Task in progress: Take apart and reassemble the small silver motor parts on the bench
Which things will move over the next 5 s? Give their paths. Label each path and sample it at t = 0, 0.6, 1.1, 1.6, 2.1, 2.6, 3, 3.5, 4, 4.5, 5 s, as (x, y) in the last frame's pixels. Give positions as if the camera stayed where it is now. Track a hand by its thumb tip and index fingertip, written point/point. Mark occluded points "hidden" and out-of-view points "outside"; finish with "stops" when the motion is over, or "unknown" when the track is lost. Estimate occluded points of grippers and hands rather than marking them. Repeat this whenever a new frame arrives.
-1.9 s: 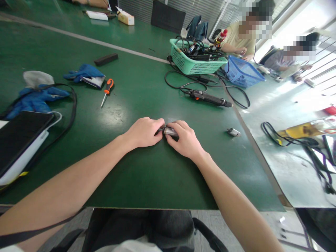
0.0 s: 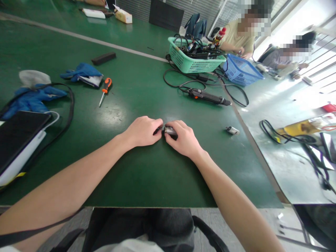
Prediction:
silver cylindrical motor with brass end: (170, 131) (170, 130) (171, 130) (171, 131) (171, 130) (189, 117) (227, 116) (214, 116) (196, 116) (173, 116) (175, 118)
short silver motor with dark end: (232, 130) (232, 130) (232, 130) (232, 130) (232, 130) (232, 130) (232, 130) (215, 128) (196, 124) (174, 121) (175, 131)
small black tool: (158, 130) (158, 130) (158, 130) (158, 130) (160, 129) (158, 130) (159, 129) (160, 128) (158, 120) (160, 124) (159, 127)
left hand: (160, 131)/(158, 131) (161, 131)/(159, 131) (161, 131)/(160, 131) (161, 131)/(160, 131) (163, 130)/(160, 130) (164, 130)/(159, 130) (164, 130)/(160, 130) (165, 130)/(161, 130) (157, 123)/(159, 118) (159, 124)/(168, 115) (160, 126)/(169, 116)
right hand: (168, 134)/(165, 128) (168, 134)/(165, 128) (168, 134)/(165, 128) (168, 134)/(165, 128) (169, 134)/(163, 127) (192, 118)/(184, 115) (225, 117)/(222, 113) (209, 121)/(203, 117) (168, 119)/(160, 113) (171, 129)/(168, 121) (171, 136)/(167, 131)

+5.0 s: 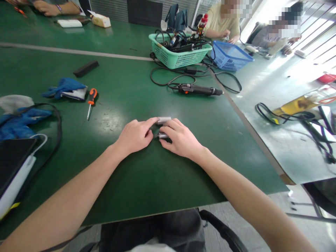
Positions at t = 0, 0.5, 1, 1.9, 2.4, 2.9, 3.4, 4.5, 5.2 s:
left hand: (150, 131)/(159, 119) (155, 138)/(156, 136) (155, 137)/(154, 136) (155, 137)/(153, 138) (155, 137)/(153, 138) (155, 137)/(153, 138) stops

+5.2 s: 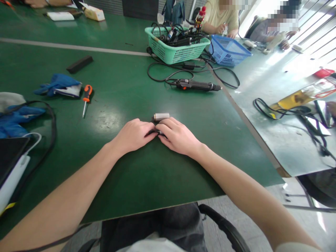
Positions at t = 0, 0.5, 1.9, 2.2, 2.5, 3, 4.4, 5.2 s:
silver cylindrical motor with brass end: (161, 116) (161, 116) (160, 121) (160, 128) stops
short silver motor with dark end: (161, 132) (186, 120) (229, 116) stops
left hand: (156, 133)/(151, 134) (158, 133)/(153, 132) (150, 129)/(150, 126) (150, 131)/(151, 128) (150, 131)/(150, 128) stops
right hand: (160, 135)/(156, 132) (187, 122)/(183, 119) (157, 125)/(154, 120) (158, 132)/(154, 126) stops

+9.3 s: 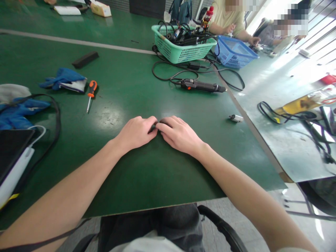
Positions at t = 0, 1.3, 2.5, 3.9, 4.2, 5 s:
silver cylindrical motor with brass end: (164, 126) hidden (150, 116) (159, 117) stops
short silver motor with dark end: (237, 118) hidden (140, 122) (160, 128) stops
small black tool: (153, 127) (149, 127) (140, 116) (152, 128) (151, 129) (152, 131)
left hand: (155, 129)/(154, 127) (150, 127)/(151, 127) (140, 116)/(142, 110) (150, 127)/(157, 116) (153, 131)/(158, 122) (155, 132)/(154, 130)
right hand: (164, 133)/(155, 128) (222, 115)/(217, 111) (153, 112)/(145, 105) (163, 133)/(160, 129) stops

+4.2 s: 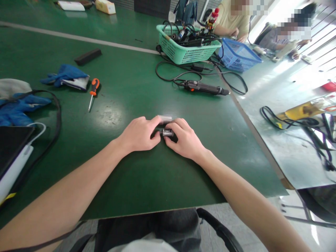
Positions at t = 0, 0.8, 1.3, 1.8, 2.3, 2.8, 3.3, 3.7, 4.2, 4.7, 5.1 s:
left hand: (158, 133)/(163, 124) (160, 134)/(159, 133) stops

